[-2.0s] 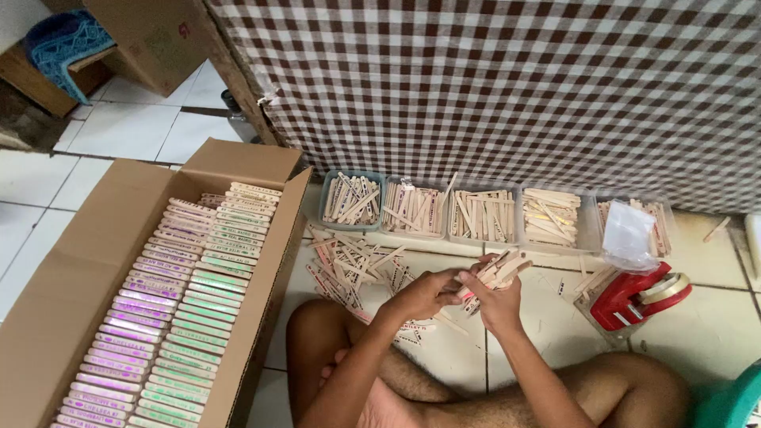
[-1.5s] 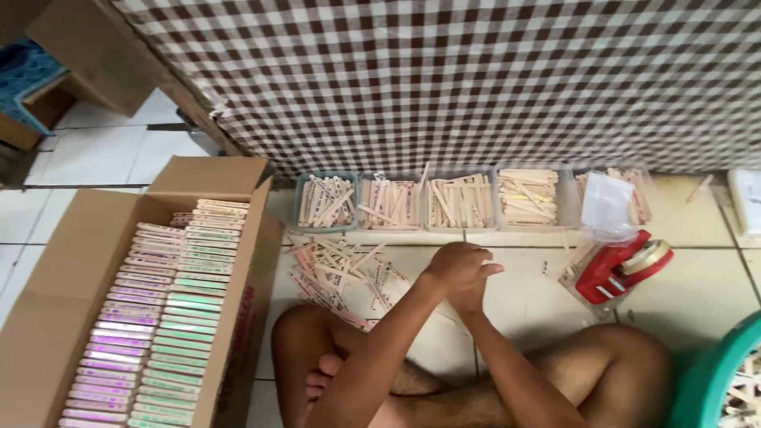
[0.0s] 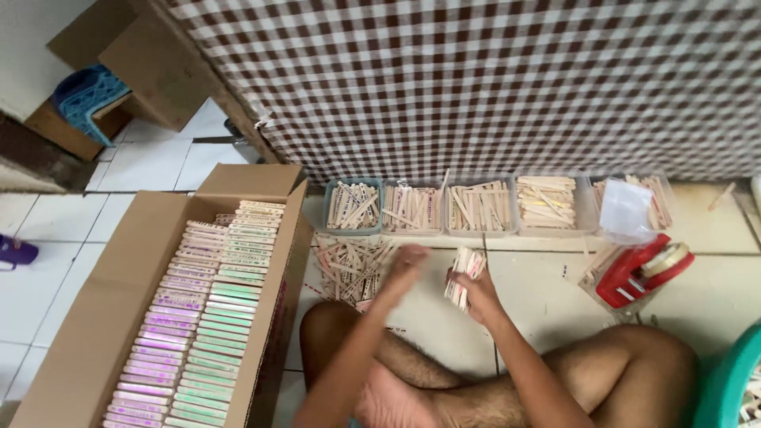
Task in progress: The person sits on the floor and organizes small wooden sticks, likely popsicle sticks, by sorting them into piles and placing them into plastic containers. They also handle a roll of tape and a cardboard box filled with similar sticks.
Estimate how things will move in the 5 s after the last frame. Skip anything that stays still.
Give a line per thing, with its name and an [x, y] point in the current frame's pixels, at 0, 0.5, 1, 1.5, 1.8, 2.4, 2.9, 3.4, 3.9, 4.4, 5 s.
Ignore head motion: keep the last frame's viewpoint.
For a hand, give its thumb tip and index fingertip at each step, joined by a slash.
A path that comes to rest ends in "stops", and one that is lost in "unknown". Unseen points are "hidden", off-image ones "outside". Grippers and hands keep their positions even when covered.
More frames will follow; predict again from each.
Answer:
bunch of printed wooden sticks: [465, 276] [467, 289] [467, 289] [482, 287] [484, 284] [483, 282] [483, 282] [483, 282] [477, 277] [462, 281] [466, 283]
left hand: [427, 256]/[423, 248] [446, 270]/[451, 282] [436, 268]/[446, 269] [442, 270]/[446, 267] [442, 272]/[450, 271] [441, 268]/[447, 271] [445, 272]/[454, 276] [434, 265]/[445, 270] [440, 268]/[444, 271] [442, 269]/[449, 277] [443, 264]/[455, 264]
right hand: [449, 275]/[454, 265] [454, 294]/[461, 286] [450, 293]/[458, 285] [465, 283]/[474, 272] [469, 282]/[477, 271] [463, 278]/[474, 269] [463, 276]/[477, 267] [463, 277]/[478, 268] [455, 280]/[471, 272] [451, 286]/[457, 289] [443, 286]/[453, 285]

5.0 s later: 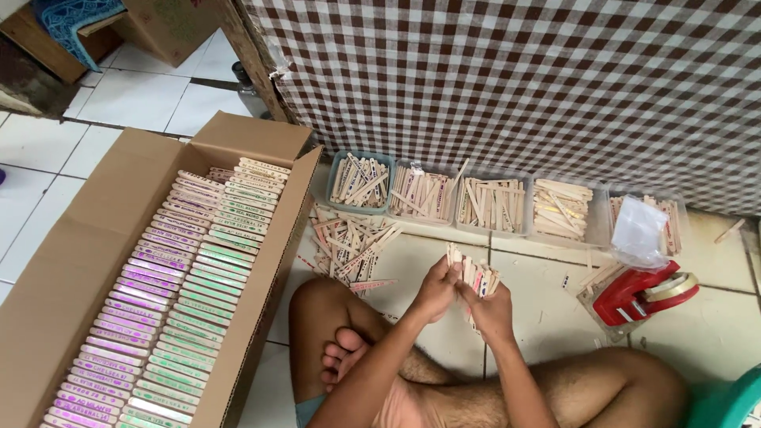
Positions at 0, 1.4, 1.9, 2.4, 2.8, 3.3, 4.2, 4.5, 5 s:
bunch of printed wooden sticks: [479, 282] [495, 280] [490, 280] [501, 279] [501, 272] [487, 284] [494, 279] [490, 277] [486, 278]
left hand: [459, 260]/[472, 261] [458, 259]/[458, 261] [456, 262]/[453, 255] [458, 260]/[464, 257] [452, 257]/[456, 260] [464, 272]/[472, 270] [451, 262]/[454, 261] [464, 267]/[462, 263] [460, 265]/[467, 259]
right hand: [455, 281]/[464, 281] [474, 273]/[487, 270] [465, 276]/[475, 273] [477, 272]/[480, 287] [475, 269]/[484, 264] [469, 283]/[476, 274] [470, 279]/[481, 273] [464, 276]/[475, 273] [469, 281]/[470, 288]

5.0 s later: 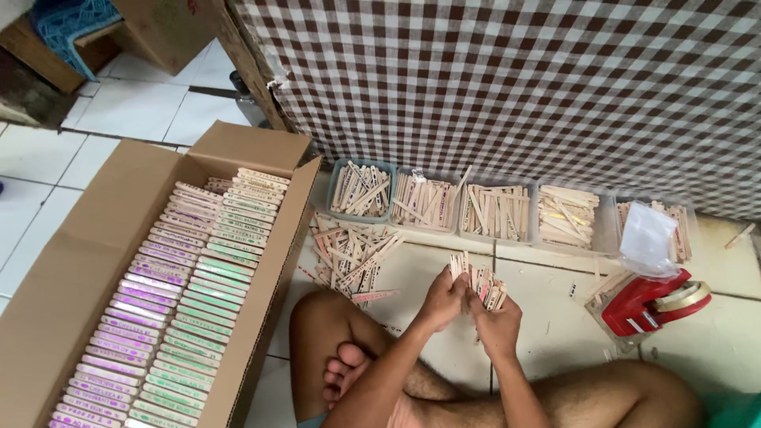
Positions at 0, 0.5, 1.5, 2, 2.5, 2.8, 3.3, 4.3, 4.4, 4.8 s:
bunch of printed wooden sticks: [489, 289] [492, 291] [506, 276] [487, 274] [478, 280] [474, 281] [482, 273] [478, 286] [491, 280] [489, 274]
aligned stack of wooden sticks: [459, 269] [452, 269] [435, 260] [441, 263] [442, 265] [442, 266] [437, 266] [437, 270] [440, 268] [443, 270]
left hand: [463, 275]/[470, 269] [464, 273]/[463, 272] [446, 260]/[445, 259] [455, 269]/[452, 259] [453, 271]/[452, 258] [453, 267]/[453, 263] [452, 266]/[445, 262] [458, 270]/[455, 263] stops
right hand: [472, 292]/[472, 299] [473, 283]/[481, 295] [485, 263]/[498, 265] [472, 279]/[477, 270] [459, 279]/[463, 271] [452, 279]/[461, 288] [466, 276]/[468, 282] [453, 286]/[459, 288] [471, 274]/[474, 274] [474, 279]/[475, 279]

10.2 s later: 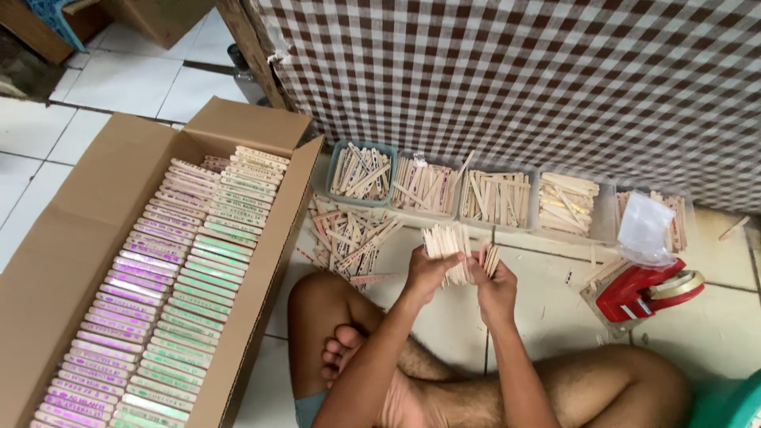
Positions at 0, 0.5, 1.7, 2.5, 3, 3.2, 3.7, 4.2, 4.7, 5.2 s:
bunch of printed wooden sticks: [490, 260] [482, 260] [476, 266] [458, 250] hidden hidden hidden hidden hidden hidden
aligned stack of wooden sticks: [447, 248] [446, 250] [437, 248] [415, 240] [421, 240] [457, 240] [474, 261] stops
left hand: [468, 256]/[455, 248] [467, 257]/[458, 250] [459, 251]/[448, 249] [435, 242]/[429, 241] [439, 249]/[433, 244] [488, 265]/[481, 262] [498, 277]/[493, 265] [452, 250]/[470, 229] [501, 256]/[496, 250] [493, 254]/[490, 249]
right hand: [470, 260]/[473, 255] [463, 262]/[468, 257] [456, 262]/[460, 263] [455, 261]/[452, 242] [464, 200]/[452, 197] [456, 245]/[456, 237] [464, 253]/[471, 256] [487, 244]/[481, 233] [504, 278]/[506, 269] [489, 279]/[499, 273]

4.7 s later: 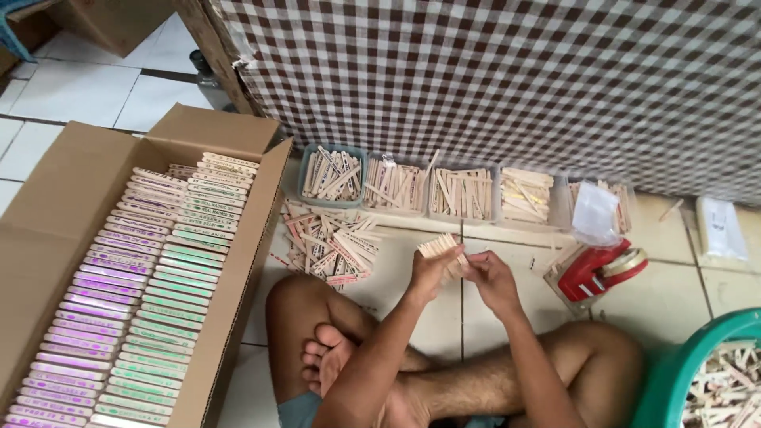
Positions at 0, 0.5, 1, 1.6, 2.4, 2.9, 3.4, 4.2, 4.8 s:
aligned stack of wooden sticks: [442, 254] [440, 258] [433, 255] [440, 257] [422, 251] [424, 248] [435, 267] [435, 275] [434, 279]
pink printed wooden stick: hidden hidden [451, 250] [468, 241] [476, 245] stops
left hand: [462, 246]/[457, 241] [456, 245]/[453, 241] [453, 249]/[443, 255] [455, 247]/[449, 243] [437, 241]/[434, 242] [441, 238]/[437, 242] [431, 244]/[435, 233] [429, 288]/[440, 258] [432, 298]/[435, 259]
right hand: [467, 267]/[469, 259] [454, 270]/[463, 264] [452, 270]/[453, 261] [473, 257]/[473, 251] [431, 278]/[438, 246] [428, 270]/[439, 246] [425, 277]/[435, 249] [444, 293]/[439, 266] [435, 299]/[439, 268]

